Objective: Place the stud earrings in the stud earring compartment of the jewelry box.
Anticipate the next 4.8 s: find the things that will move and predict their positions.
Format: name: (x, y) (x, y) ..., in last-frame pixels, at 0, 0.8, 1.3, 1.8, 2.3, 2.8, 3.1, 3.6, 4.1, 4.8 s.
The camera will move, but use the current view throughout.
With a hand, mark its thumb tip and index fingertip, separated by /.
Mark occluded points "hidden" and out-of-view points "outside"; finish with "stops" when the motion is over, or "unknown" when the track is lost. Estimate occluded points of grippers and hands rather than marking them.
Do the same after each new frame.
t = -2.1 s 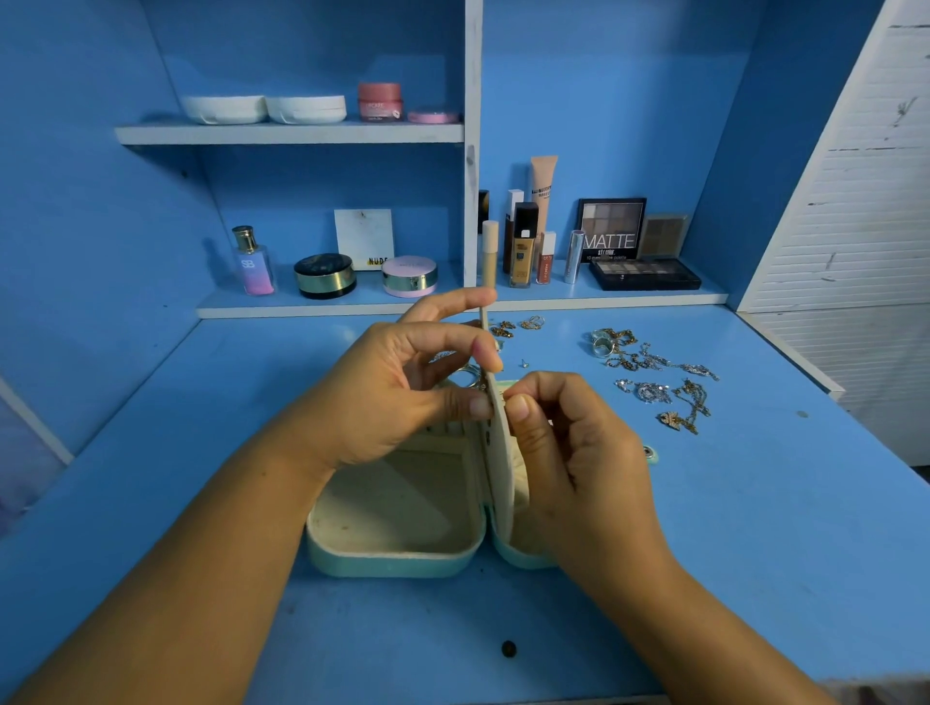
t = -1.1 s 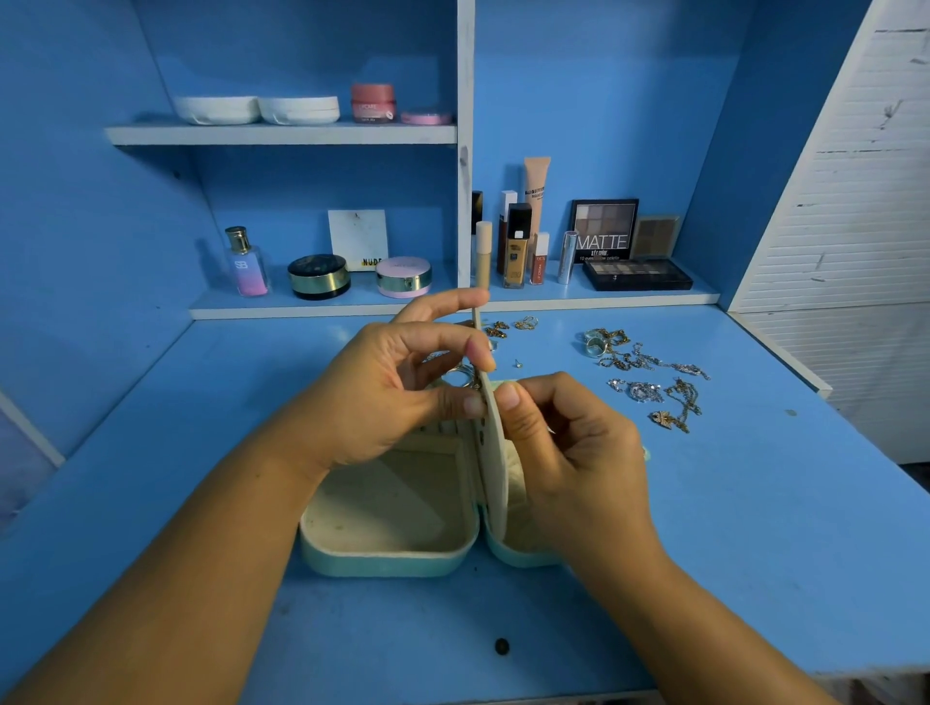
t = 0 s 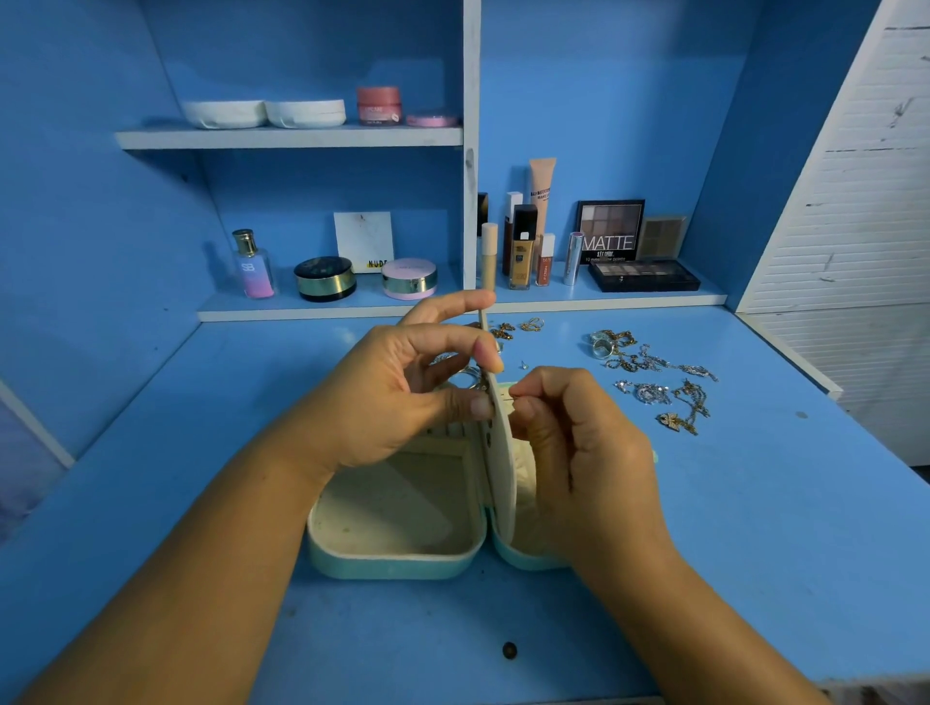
teal jewelry box with hinged earring panel: (484, 490) (483, 490) (482, 479) (484, 476) (463, 480) (462, 480) (479, 470) (478, 464) (480, 455) (477, 454)
left hand: (506, 406)/(513, 372) (502, 407)/(515, 371) (505, 404)/(520, 363) (494, 406)/(514, 365) (488, 392)/(490, 361) (484, 392)/(483, 365) (485, 398)/(485, 365) (510, 382)/(514, 354) stops
right hand: (518, 396)/(509, 394) (512, 397)/(507, 403) (635, 360)/(634, 366) (592, 363)/(578, 356) (529, 409)/(528, 393) (548, 384)/(530, 390) (584, 357)/(571, 352) (642, 269)/(635, 268) (620, 270)/(624, 274) (621, 268)/(628, 284)

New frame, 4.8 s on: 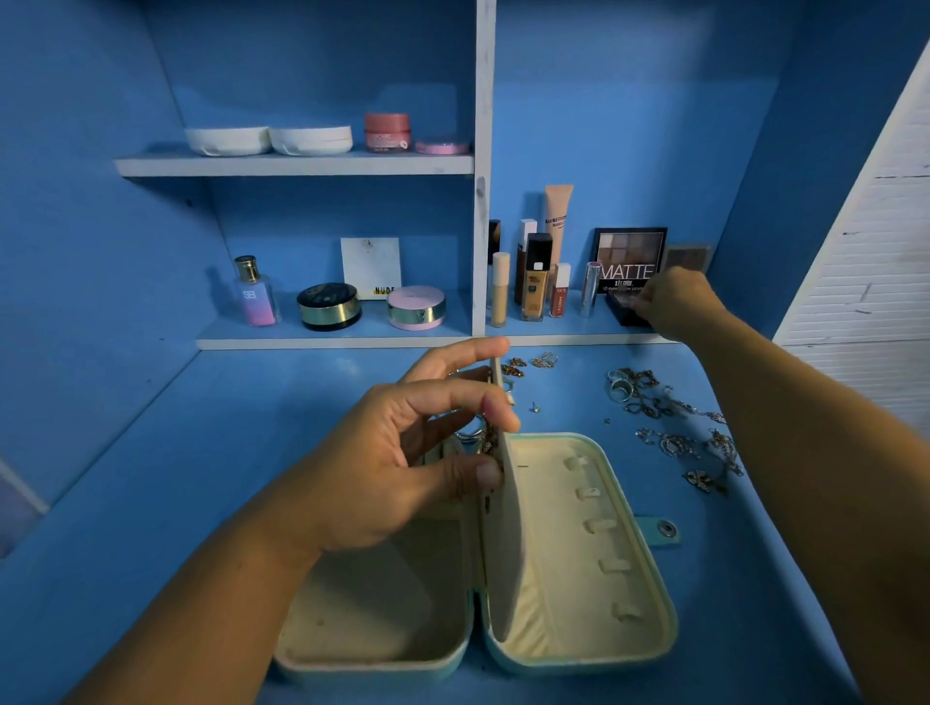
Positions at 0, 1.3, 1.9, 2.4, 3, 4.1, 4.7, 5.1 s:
teal jewelry box with hinged earring panel: (477, 549) (474, 582) (479, 584) (479, 582) (478, 583) (478, 586) (468, 576) (470, 564)
left hand: (521, 461)/(527, 422) (519, 478)/(526, 429) (521, 477)/(525, 430) (524, 483)/(531, 433) (524, 479)/(531, 430) (527, 488)/(533, 435) (533, 517)/(522, 366) (531, 545)/(531, 410)
right hand: (641, 300)/(649, 316) (547, 475)/(515, 476) (536, 478)/(501, 478) (526, 474)/(500, 472) (532, 473)/(517, 476) (525, 477)/(507, 485) (587, 480)/(545, 422) (659, 539)/(597, 503)

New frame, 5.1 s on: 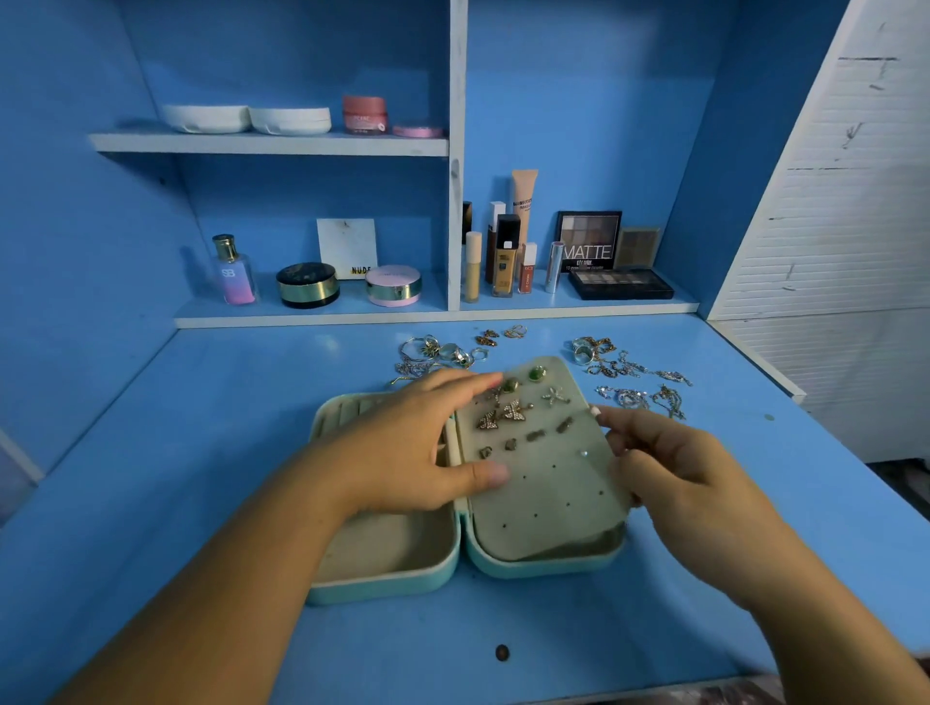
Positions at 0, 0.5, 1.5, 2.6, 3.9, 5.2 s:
small silver stud earring: (516, 369) (516, 369) (530, 371) (506, 393) (501, 421) (569, 482)
left hand: (511, 474)/(507, 366) (508, 478)/(501, 391) (511, 477)/(502, 388) (501, 398)/(493, 394) (499, 421)/(504, 421) (559, 469)/(547, 471)
right hand: (615, 458)/(565, 435) (559, 361)/(536, 358) (544, 366)/(529, 363) (497, 396)/(513, 389) (588, 359)/(590, 364) (559, 362)/(557, 372)

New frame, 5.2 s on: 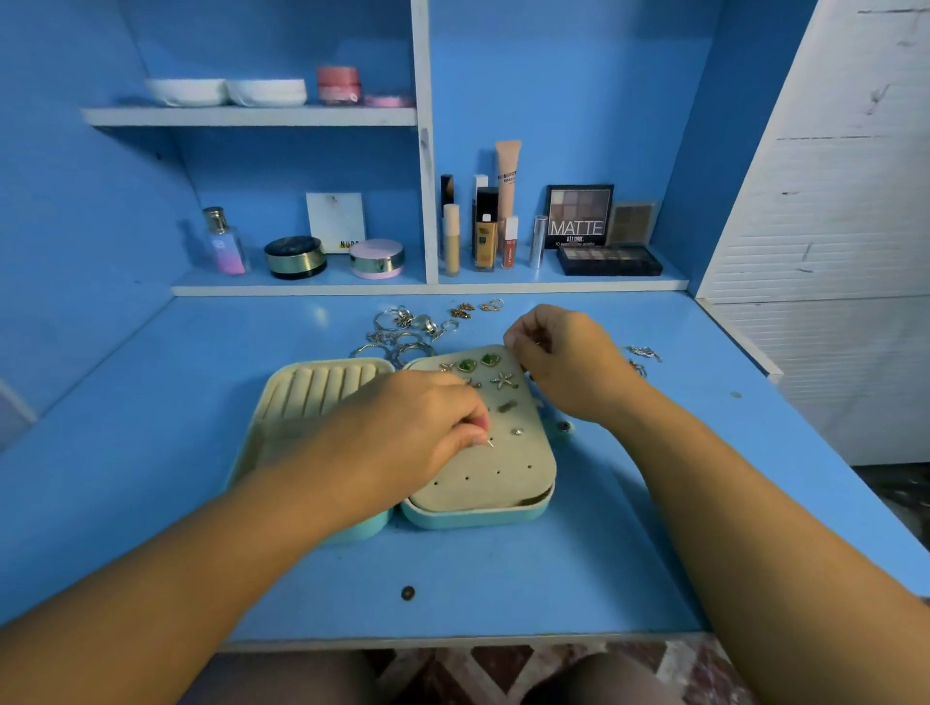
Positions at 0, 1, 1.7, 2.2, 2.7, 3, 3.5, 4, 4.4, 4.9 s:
teal jewelry box with hinged earring panel: (398, 445) (398, 439) (386, 430) stops
left hand: (485, 429)/(479, 432) (504, 477)/(485, 390) (418, 419)/(420, 370) (386, 420)/(387, 367) (390, 420)/(391, 371) (391, 421)/(391, 372) (393, 421)/(392, 374) (396, 417)/(405, 362) stops
right hand: (510, 330)/(508, 340) (516, 311)/(511, 326) (483, 304)/(467, 308) (421, 358)/(417, 374) (417, 365)/(410, 381) (415, 366)/(406, 384) (414, 364)/(407, 383) (412, 367)/(406, 388) (407, 381)/(407, 380) (413, 377)/(411, 389)

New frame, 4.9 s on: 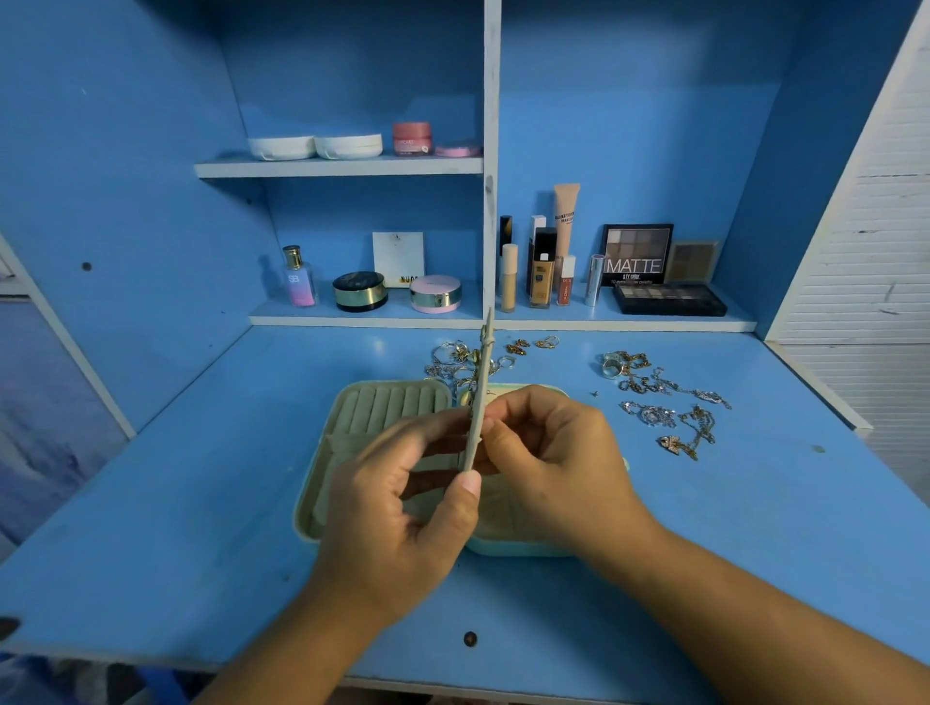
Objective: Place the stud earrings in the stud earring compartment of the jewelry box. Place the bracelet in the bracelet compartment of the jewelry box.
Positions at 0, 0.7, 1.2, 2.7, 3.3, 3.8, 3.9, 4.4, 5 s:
teal jewelry box with hinged earring panel: (458, 465) (453, 464) (454, 467) (428, 450) (452, 471) (472, 487) (478, 491) (456, 483) (452, 486)
left hand: (470, 459)/(479, 402) (500, 479)/(492, 420) (476, 425)/(470, 373) (379, 307)/(436, 304) (397, 359)/(407, 357) (406, 378)/(411, 398) (409, 394)/(419, 407) (396, 391)/(409, 398) (396, 393)/(410, 399)
right hand: (480, 417)/(479, 429) (555, 337)/(529, 362) (554, 401)/(548, 397) (418, 509)/(421, 364) (498, 422)/(503, 392) (573, 421)/(570, 423) (574, 406)/(562, 409) (591, 385)/(586, 395) (670, 410)/(669, 402)

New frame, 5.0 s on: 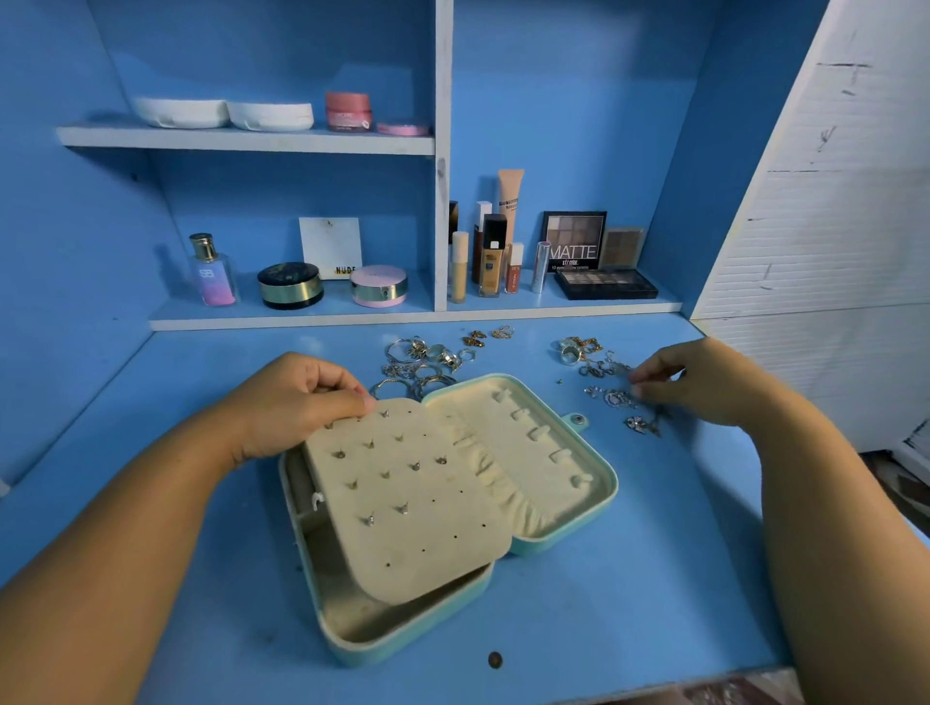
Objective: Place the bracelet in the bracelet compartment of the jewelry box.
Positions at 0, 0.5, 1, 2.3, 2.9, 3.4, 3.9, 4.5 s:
thin metal ring-shaped bracelet: (405, 350) (405, 350) (405, 350) (430, 314) (445, 344) (461, 328) (544, 315) (559, 359)
left hand: (374, 404)/(382, 407) (378, 404)/(384, 410) (380, 401)/(389, 407) (380, 390)/(392, 402) (377, 390)/(393, 399) (371, 370)/(396, 398) (379, 330)/(430, 353) (377, 356)/(414, 369)
right hand: (631, 392)/(630, 384) (583, 389)/(585, 384) (437, 355)/(429, 349) (441, 297)/(441, 313) (453, 338)/(438, 338) (483, 316)/(461, 313) (515, 298)/(502, 310) (566, 347)/(574, 367)

